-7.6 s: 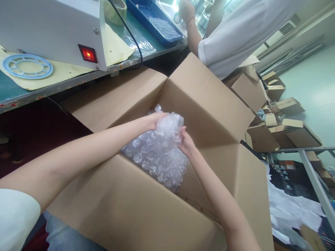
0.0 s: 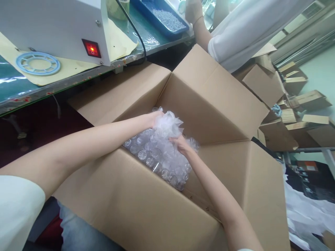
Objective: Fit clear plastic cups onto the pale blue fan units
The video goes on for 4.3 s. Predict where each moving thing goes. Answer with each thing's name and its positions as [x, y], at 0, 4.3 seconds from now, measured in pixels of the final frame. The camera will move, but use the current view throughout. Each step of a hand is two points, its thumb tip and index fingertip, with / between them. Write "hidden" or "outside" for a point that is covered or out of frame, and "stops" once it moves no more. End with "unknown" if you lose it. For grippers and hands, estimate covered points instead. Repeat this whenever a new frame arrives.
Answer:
bunch of crumpled clear plastic bags: [167, 128] [154, 140]
left hand: [171, 120]/[173, 123] [156, 131]/[158, 130]
right hand: [166, 138]/[168, 132] [155, 162]/[155, 161]

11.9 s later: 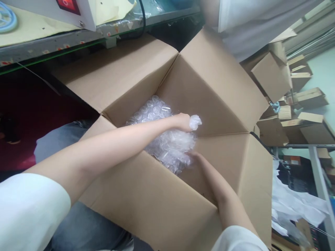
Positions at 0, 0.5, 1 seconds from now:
right hand: [182, 146]/[183, 145] [183, 147]/[183, 147] [175, 153]/[175, 153]

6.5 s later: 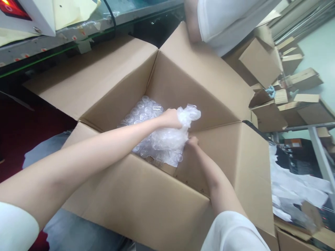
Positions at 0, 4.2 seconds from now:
left hand: [180, 129]/[181, 122] [146, 143]/[144, 142]
right hand: [180, 134]/[180, 134] [156, 141]/[155, 134]

